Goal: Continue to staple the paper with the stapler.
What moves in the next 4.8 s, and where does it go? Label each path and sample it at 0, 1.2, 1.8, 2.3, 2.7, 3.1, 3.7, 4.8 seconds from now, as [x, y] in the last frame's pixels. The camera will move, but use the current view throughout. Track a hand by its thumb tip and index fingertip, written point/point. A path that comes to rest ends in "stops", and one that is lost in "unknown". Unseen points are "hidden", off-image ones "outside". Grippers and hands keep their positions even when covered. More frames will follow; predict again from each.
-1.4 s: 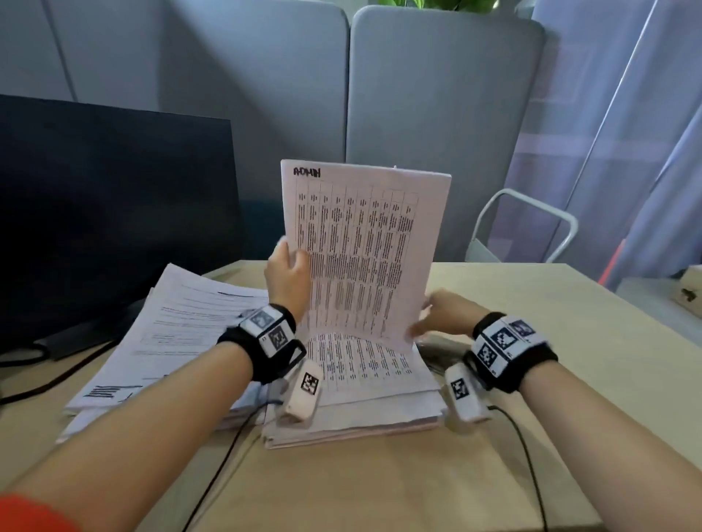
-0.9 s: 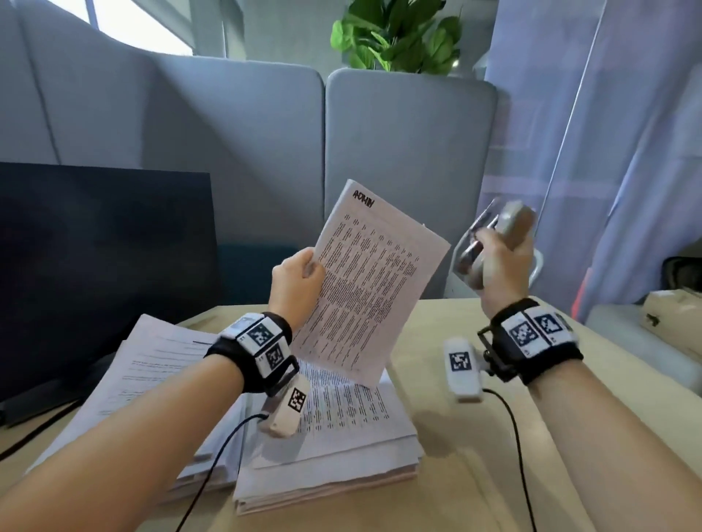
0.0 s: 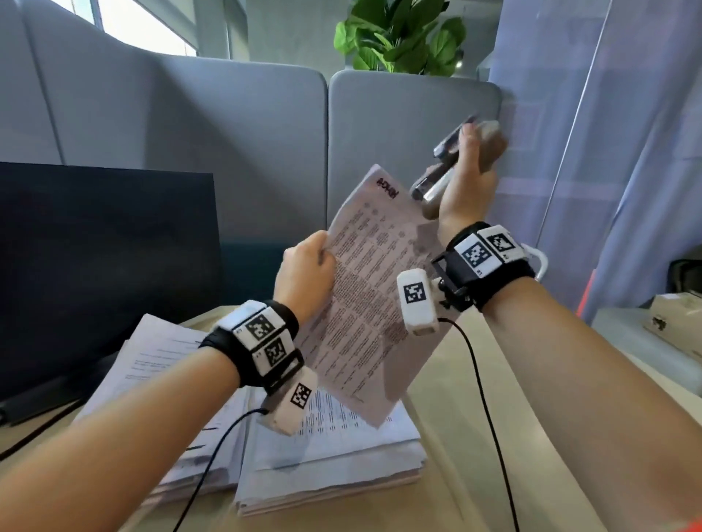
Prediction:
grey stapler: [458, 167] hidden hidden hidden [427, 385] stops
paper set marked ADMIN: [373, 296] [161, 372] stops
paper set with red lettering: [335, 430] [335, 430] [335, 430] [335, 430] [335, 430] [335, 430] [296, 361] [314, 360]
left hand: [325, 248]/[336, 254] [263, 401]/[289, 383] [266, 375]/[277, 378] [281, 414]/[300, 371] [273, 404]/[270, 378] [274, 392]/[278, 375] [285, 391]/[289, 383] [260, 394]/[264, 405]
right hand: [457, 129]/[443, 152] [321, 475]/[313, 424] [296, 477]/[307, 434] [290, 476]/[304, 414] [287, 456]/[292, 426] [295, 473]/[278, 426] [301, 417]/[305, 428] [329, 387]/[327, 401]

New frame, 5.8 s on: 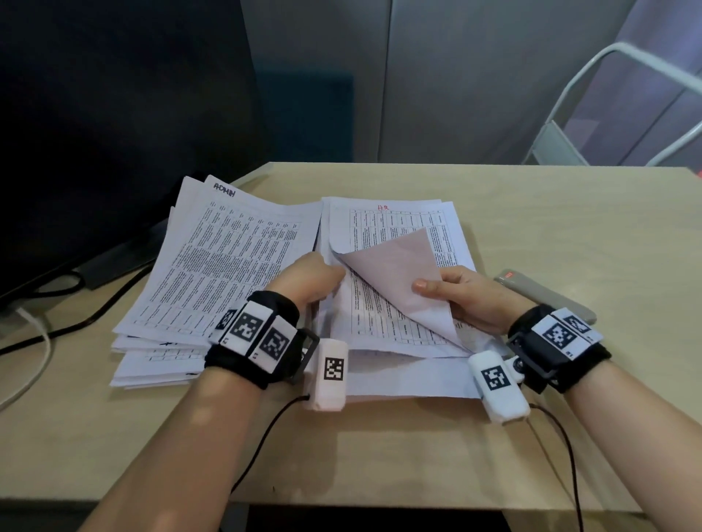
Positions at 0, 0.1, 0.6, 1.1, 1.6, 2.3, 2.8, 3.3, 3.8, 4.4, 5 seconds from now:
grey stapler: [545, 297] [545, 297] [545, 297] [545, 297] [629, 155] outside outside [529, 270] hidden hidden [554, 269]
paper set with red lettering: [393, 269] [400, 269] [429, 206] [440, 167] [471, 134] [523, 98] [482, 127] [250, 239] [237, 228] stops
printed paper set: hidden hidden [491, 349] [491, 349] [491, 349] [491, 349] [491, 349] [491, 349] [491, 349] [437, 300] [451, 314]
left hand: [335, 272]/[334, 284] [343, 255]/[346, 274] [334, 228]/[341, 198] [345, 193]/[356, 202] [359, 147]/[371, 166] [408, 114]/[422, 127] [363, 121]/[372, 137] [178, 233]/[180, 233] [349, 255]/[330, 249] [357, 258]/[338, 248] [368, 268]/[344, 257]
right hand: [420, 292]/[404, 293] [421, 298]/[406, 294] [478, 196]/[490, 188] [451, 209]/[445, 193] [580, 143]/[610, 142] outside outside [499, 261]/[513, 273] [440, 242]/[454, 254] [442, 240]/[441, 241] [435, 254]/[459, 209]

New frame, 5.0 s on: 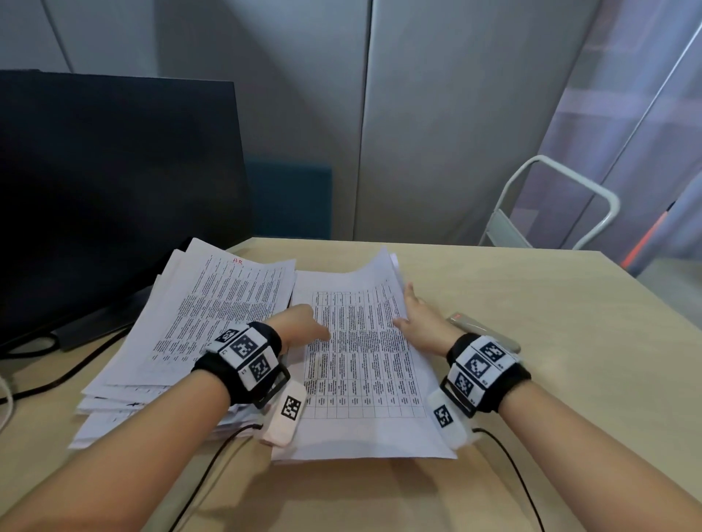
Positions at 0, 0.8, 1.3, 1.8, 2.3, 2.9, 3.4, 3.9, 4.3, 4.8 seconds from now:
grey stapler: [483, 331] [483, 331] [478, 333] [473, 334] [468, 335] outside outside [578, 190] [501, 334] [516, 340]
printed paper set: [356, 351] [361, 351] [371, 256] [407, 173] [421, 181] [612, 141] [676, 186] [551, 334] [505, 352] [505, 352]
left hand: [330, 330]/[310, 321] [326, 338]/[310, 333] [309, 225]/[301, 219] [323, 192]/[343, 182] [332, 195]/[345, 188] [422, 162]/[429, 177] [492, 175]/[506, 189] [466, 284]/[470, 272] [411, 292]/[398, 284] [314, 337]/[303, 300]
right hand: [390, 319]/[410, 281] [407, 311]/[397, 296] [421, 252]/[414, 227] [415, 215]/[416, 204] [450, 325]/[467, 317] outside outside [536, 152]/[538, 172] [474, 312]/[489, 322] [387, 307]/[394, 309]

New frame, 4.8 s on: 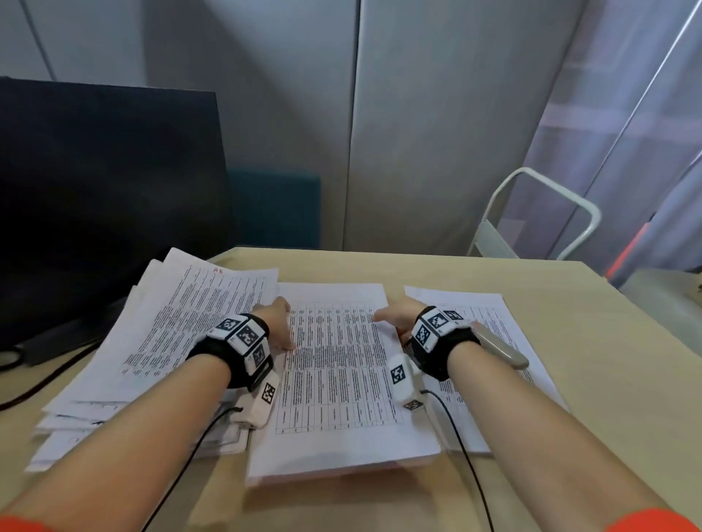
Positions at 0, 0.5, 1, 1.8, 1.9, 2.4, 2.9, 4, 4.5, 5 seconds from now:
grey stapler: [499, 348] [499, 348] [499, 348] [499, 348] [499, 348] [499, 348] [499, 348] [616, 12] [595, 37] [497, 253]
printed paper set: [335, 367] [325, 363] [321, 364] [322, 368] [323, 368] [347, 246] [358, 231] [477, 232] [487, 267] [481, 336]
left hand: [294, 350]/[285, 312] [294, 347]/[276, 314] [295, 346]/[276, 322] [295, 345]/[276, 321] [295, 343]/[276, 320] [297, 213]/[302, 208] [297, 240]/[304, 241] [410, 186]/[419, 194] [436, 209]/[442, 216] [430, 300]/[437, 297]
right hand: [370, 318]/[377, 320] [372, 309]/[365, 303] [363, 318]/[376, 271] [347, 335]/[343, 279] [346, 338]/[343, 279] [400, 226]/[399, 197] [377, 268]/[378, 265] outside/[593, 9] outside/[570, 32] [481, 216]/[492, 234]

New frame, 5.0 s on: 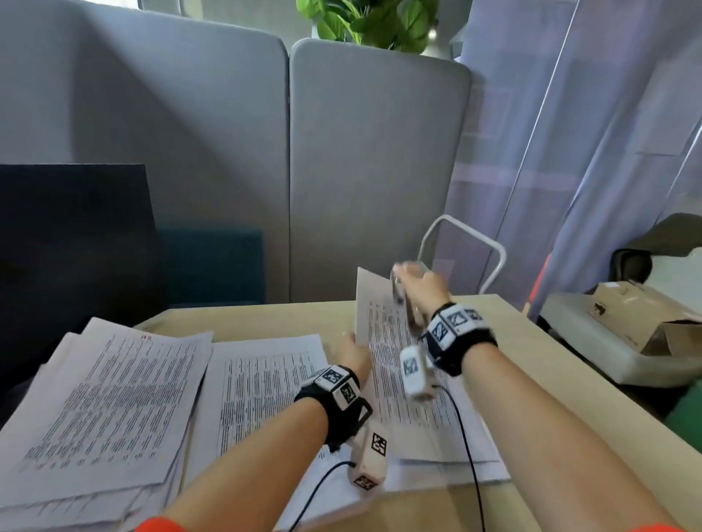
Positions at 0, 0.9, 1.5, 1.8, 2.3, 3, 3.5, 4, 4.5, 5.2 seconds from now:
grey stapler: [409, 296] [422, 382] [422, 382] [422, 382] [422, 382] [422, 382] [422, 382] [422, 382] [422, 382] hidden
printed paper set: [406, 373] [409, 389] stops
printed paper set: [263, 395] [263, 395] [253, 416] [250, 418] [247, 424] [239, 425] [238, 424] [239, 421] [239, 420] [226, 363]
left hand: [361, 344]/[368, 340] [225, 410]/[219, 363] [222, 406]/[219, 361] [222, 408]/[220, 361] [229, 406]/[221, 367] [228, 407]/[222, 381] [228, 404]/[221, 382] [227, 402]/[219, 381] [227, 405]/[221, 381] [218, 309]/[227, 313]
right hand: [394, 264]/[408, 279] [305, 372]/[314, 361] [306, 362]/[316, 338] [310, 361]/[314, 324] [302, 373]/[308, 328] [285, 378]/[297, 329] [284, 378]/[298, 328] [282, 378]/[297, 328] [284, 378]/[294, 332] [306, 313]/[300, 305]

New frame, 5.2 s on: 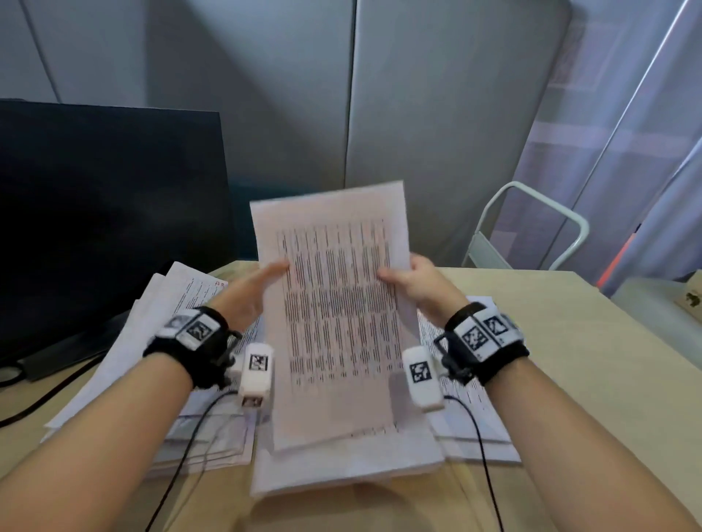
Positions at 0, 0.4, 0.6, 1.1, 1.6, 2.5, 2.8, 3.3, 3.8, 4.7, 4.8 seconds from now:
grey stapler: hidden hidden hidden [517, 249] [558, 71] [477, 328] [483, 337] [493, 352] stops
printed paper set: [340, 307] [352, 249] [349, 244] [436, 254] [601, 245] [498, 369] [494, 361] stops
printed paper set: [351, 455] [351, 455] [351, 455] [351, 455] [351, 455] [351, 455] [351, 455] [351, 455] [338, 376] [340, 374] [342, 371]
left hand: [293, 261]/[298, 266] [298, 231]/[313, 231] [301, 249]/[308, 239] [361, 238]/[369, 243] [448, 237]/[451, 246] [441, 326]/[424, 310] [331, 321]/[324, 300] [312, 358]/[306, 326] [310, 359]/[307, 322] [313, 356]/[307, 321] [317, 352]/[298, 310]
right hand: [378, 272]/[372, 264] [383, 239]/[382, 233] [411, 313]/[416, 302] [505, 233]/[509, 250] [527, 58]/[518, 82] [471, 328]/[471, 327] [449, 320]/[459, 325] [357, 337]/[380, 307] [363, 335]/[367, 307] [367, 332]/[375, 317] [372, 335]/[370, 324]

